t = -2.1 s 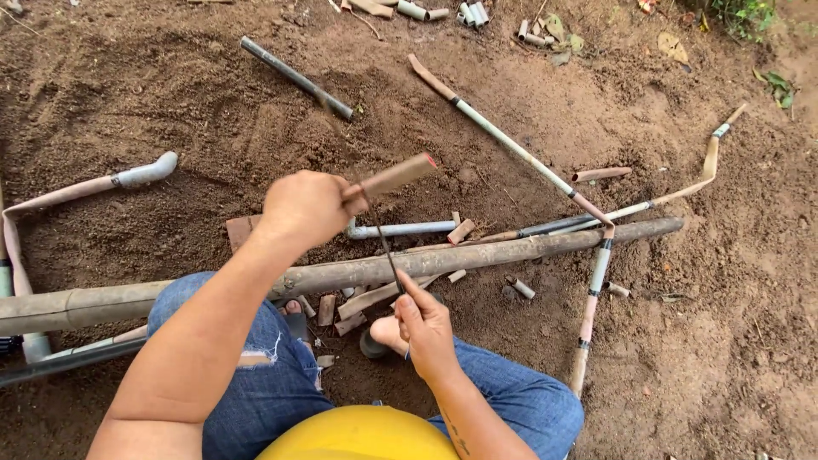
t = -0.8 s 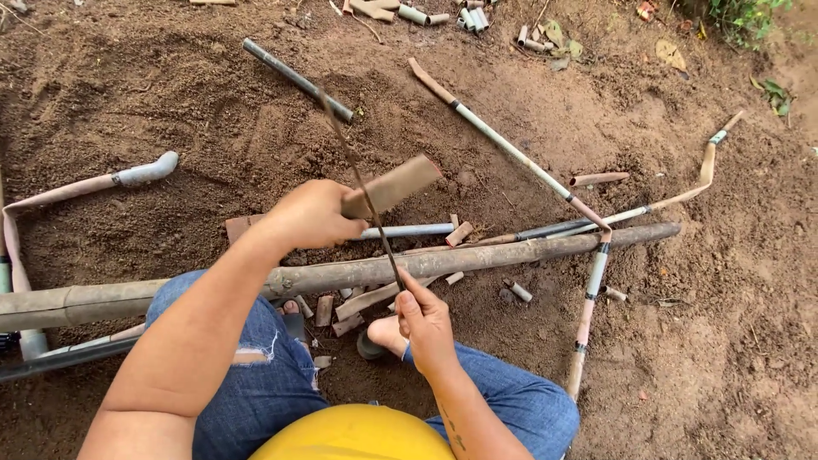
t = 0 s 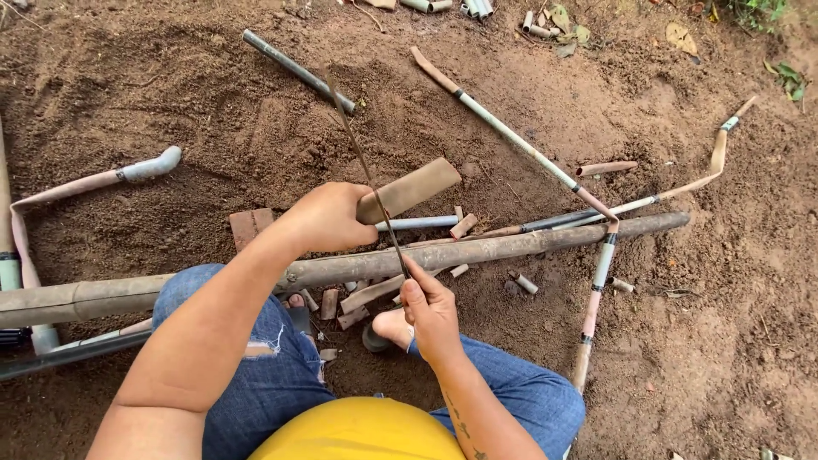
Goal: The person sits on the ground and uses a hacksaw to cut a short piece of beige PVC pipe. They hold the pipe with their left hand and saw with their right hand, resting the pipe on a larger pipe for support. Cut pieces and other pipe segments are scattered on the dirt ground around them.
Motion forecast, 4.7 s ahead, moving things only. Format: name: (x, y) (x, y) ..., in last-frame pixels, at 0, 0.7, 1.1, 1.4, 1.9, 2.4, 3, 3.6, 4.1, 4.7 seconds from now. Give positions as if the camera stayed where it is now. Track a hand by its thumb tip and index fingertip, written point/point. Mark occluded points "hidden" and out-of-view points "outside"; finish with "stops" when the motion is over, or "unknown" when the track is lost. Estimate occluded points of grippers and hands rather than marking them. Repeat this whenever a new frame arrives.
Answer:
short flattened beige PVC pipe: (404, 193) (407, 196) (380, 166) (375, 153) (382, 173) (385, 162) (374, 155) (376, 152) (358, 133) (349, 117)
hacksaw blade with black taped grip: (368, 176) (369, 179) (363, 184) (356, 181) (363, 189) (363, 210) (364, 211) (368, 203) (365, 209) (361, 201)
left hand: (371, 235)/(371, 226) (376, 242)/(356, 229) (347, 216)/(346, 196) (352, 211)/(344, 208) (346, 187)/(342, 196) (356, 179)/(340, 190) (349, 176)/(333, 183) (350, 174)/(335, 178) (329, 158)/(319, 163) (321, 146)/(312, 157)
right hand: (410, 282)/(405, 257) (409, 285)/(404, 259) (410, 291)/(406, 267) (408, 290)/(402, 266) (404, 291)/(400, 267) (395, 290)/(392, 263) (393, 288)/(388, 260) (397, 284)/(391, 255) (396, 286)/(392, 261) (402, 291)/(398, 264)

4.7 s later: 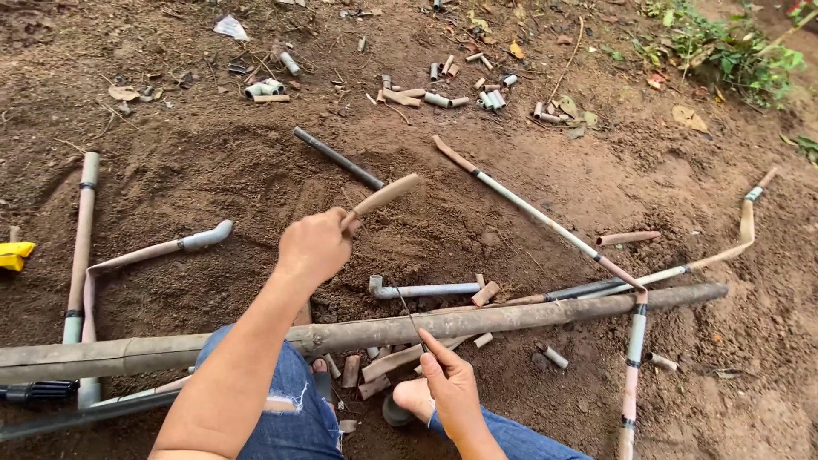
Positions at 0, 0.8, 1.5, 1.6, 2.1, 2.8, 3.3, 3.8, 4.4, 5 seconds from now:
short flattened beige PVC pipe: (378, 199) (409, 222) (419, 247) (425, 258) (424, 259) (427, 261) stops
hacksaw blade with black taped grip: (387, 271) (401, 261) (393, 246) (400, 250) (402, 262) (409, 270) (410, 274) stops
left hand: (355, 223)/(346, 232) (383, 242)/(371, 251) (384, 264)/(378, 265) (397, 268)/(382, 274) (391, 269)/(381, 272) (406, 265)/(385, 281) stops
right hand: (424, 358)/(420, 331) (427, 349)/(427, 323) (425, 341)/(425, 316) (421, 341)/(423, 314) (425, 343)/(423, 315) (423, 344)/(424, 316) (420, 345)/(422, 317) stops

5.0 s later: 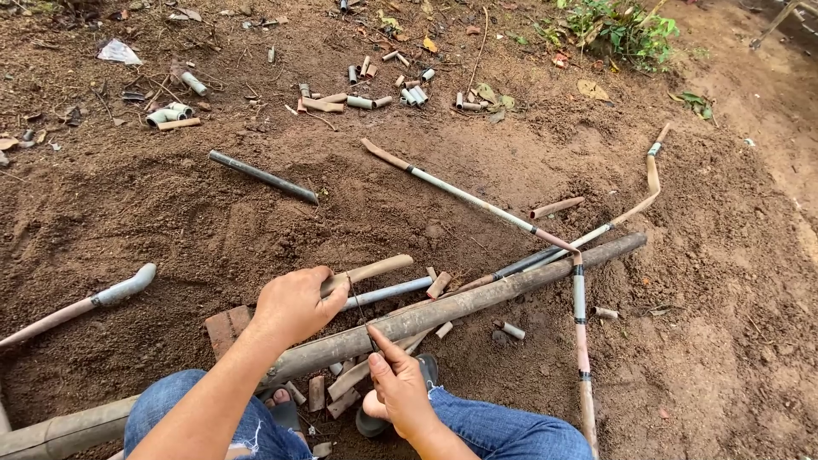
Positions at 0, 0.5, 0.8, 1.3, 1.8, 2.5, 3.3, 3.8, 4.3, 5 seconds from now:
short flattened beige PVC pipe: (364, 272) (366, 271) (354, 265) (360, 260) (360, 257) (297, 211) (297, 218) (316, 220) (317, 222) (304, 218)
hacksaw blade with black taped grip: (350, 286) (352, 287) (331, 264) (328, 260) (320, 251) (306, 273) (320, 279) (361, 254) (328, 279) (328, 282)
left hand: (343, 280)/(326, 298) (345, 288)/(328, 296) (319, 287)/(313, 277) (325, 270)/(319, 271) (342, 285)/(355, 283) (286, 257)/(294, 248) (262, 245)/(262, 257) (299, 250)/(284, 236) (286, 254)/(271, 238) (270, 251)/(270, 244)
right hand: (372, 357)/(371, 327) (374, 357)/(373, 327) (367, 354)/(366, 324) (372, 351)/(370, 321) (377, 353)/(374, 321) (370, 371)/(367, 337) (384, 376)/(384, 342) (392, 369)/(393, 356) (390, 368)/(387, 336) (390, 365)/(387, 337)

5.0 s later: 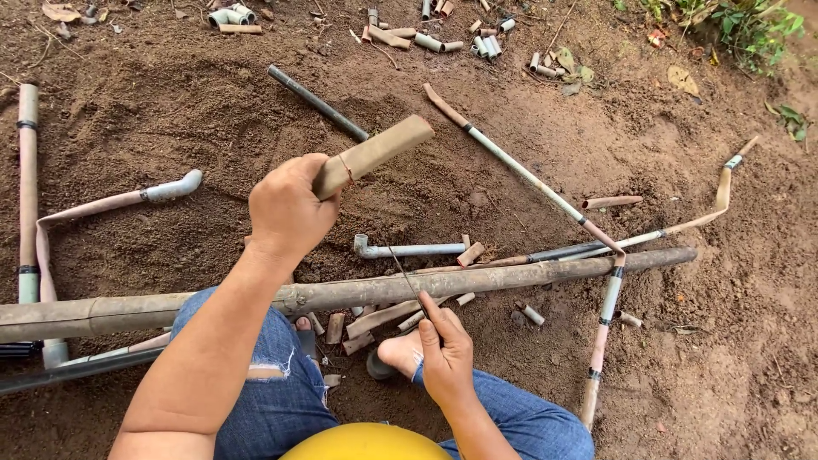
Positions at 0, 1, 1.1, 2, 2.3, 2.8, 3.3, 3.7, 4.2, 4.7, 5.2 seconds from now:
short flattened beige PVC pipe: (369, 155) (408, 218) (408, 218) (370, 325) (387, 333) (396, 322) (379, 303) (375, 293) (378, 284) stops
hacksaw blade with black taped grip: (377, 226) (384, 215) (381, 211) (356, 337) (371, 328) (391, 306) (367, 288) (365, 275) (368, 283) (364, 285) (360, 279)
left hand: (329, 182)/(330, 175) (361, 237)/(371, 211) (365, 234)/(372, 214) (349, 346)/(341, 344) (364, 348)/(349, 348) (379, 334)/(374, 333) (354, 318)/(357, 313) (346, 292)/(350, 290) (357, 297)/(352, 291) (356, 301)/(349, 295) (355, 292)/(346, 292)
right hand: (424, 322)/(425, 294) (420, 317)/(422, 289) (421, 318)/(423, 288) (379, 387)/(373, 356) (390, 391)/(389, 360) (403, 382)/(404, 351) (389, 343)/(389, 321) (384, 328)/(384, 301) (394, 344)/(389, 315) (393, 343)/(386, 315) (388, 337)/(380, 307)

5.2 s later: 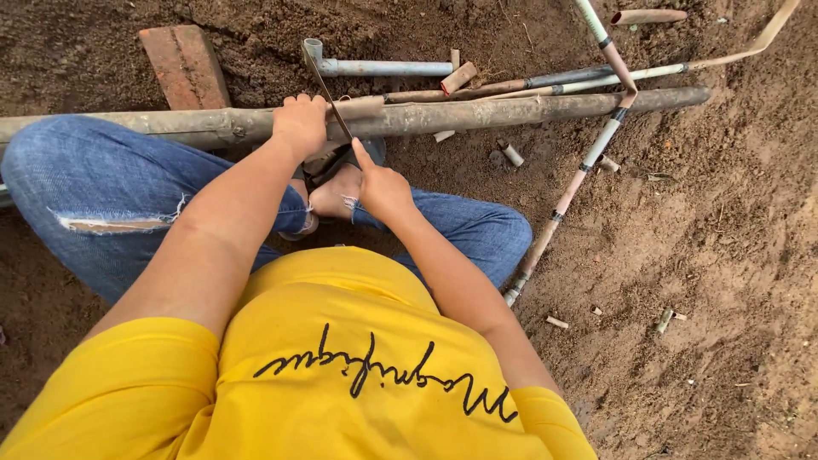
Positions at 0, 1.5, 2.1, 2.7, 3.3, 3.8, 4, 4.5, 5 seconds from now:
short flattened beige PVC pipe: (351, 107) (347, 95) outside outside outside outside outside (342, 7) outside
hacksaw blade with black taped grip: (330, 102) (323, 87) (312, 30) (309, 58) (317, 50) (314, 50) (315, 52) (277, 3) (306, 30)
left hand: (326, 116)/(315, 115) (308, 122)/(306, 113) (303, 45)/(300, 47) outside outside/(246, 27) outside/(239, 27) outside/(240, 29) outside/(236, 42) outside/(219, 12)
right hand: (366, 176)/(356, 141) (364, 182)/(359, 152) (373, 171)/(367, 137) (384, 206)/(383, 168) (381, 222)/(383, 185) (379, 221)/(383, 185) (389, 219)/(390, 186) (370, 209)/(368, 164) (375, 207)/(347, 190)

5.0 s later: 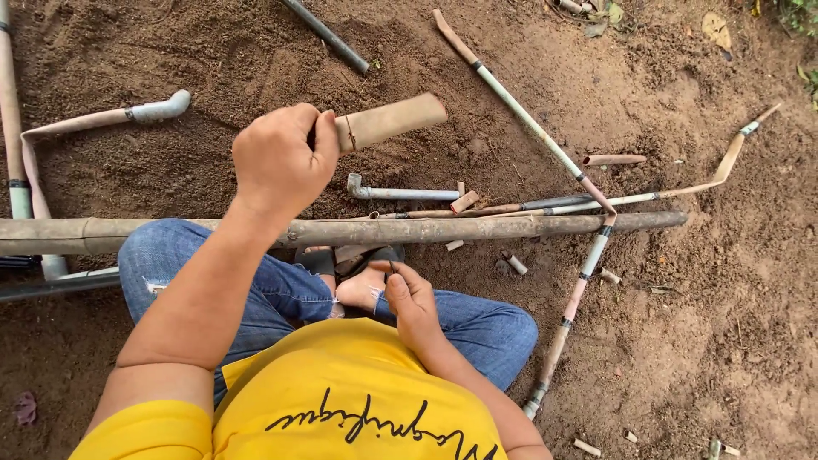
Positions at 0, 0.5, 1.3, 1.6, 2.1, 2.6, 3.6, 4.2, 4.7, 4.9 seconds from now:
short flattened beige PVC pipe: (385, 123) (396, 175) (411, 165) (402, 165) (413, 195) (412, 189) (367, 144) (372, 145) (369, 136) (365, 146)
hacksaw blade with black taped grip: (357, 156) (361, 168) (375, 148) (370, 156) (380, 153) (381, 132) (354, 190) (359, 196) (354, 188) (354, 197)
left hand: (327, 116)/(313, 142) (348, 167)/(348, 169) (371, 187)/(364, 193) (343, 177)/(356, 176) (363, 205)/(371, 202) (373, 198)/(369, 188) (333, 164)/(329, 158) (334, 166)/(327, 170) (330, 162)/(326, 165) (316, 165)/(316, 159)
right hand: (394, 276)/(373, 264) (393, 275)/(379, 265) (400, 251)/(386, 253) (401, 255)/(389, 258) (405, 251)/(392, 251) (400, 241)/(386, 234) (380, 283)/(370, 259) (393, 292)/(394, 264) stops

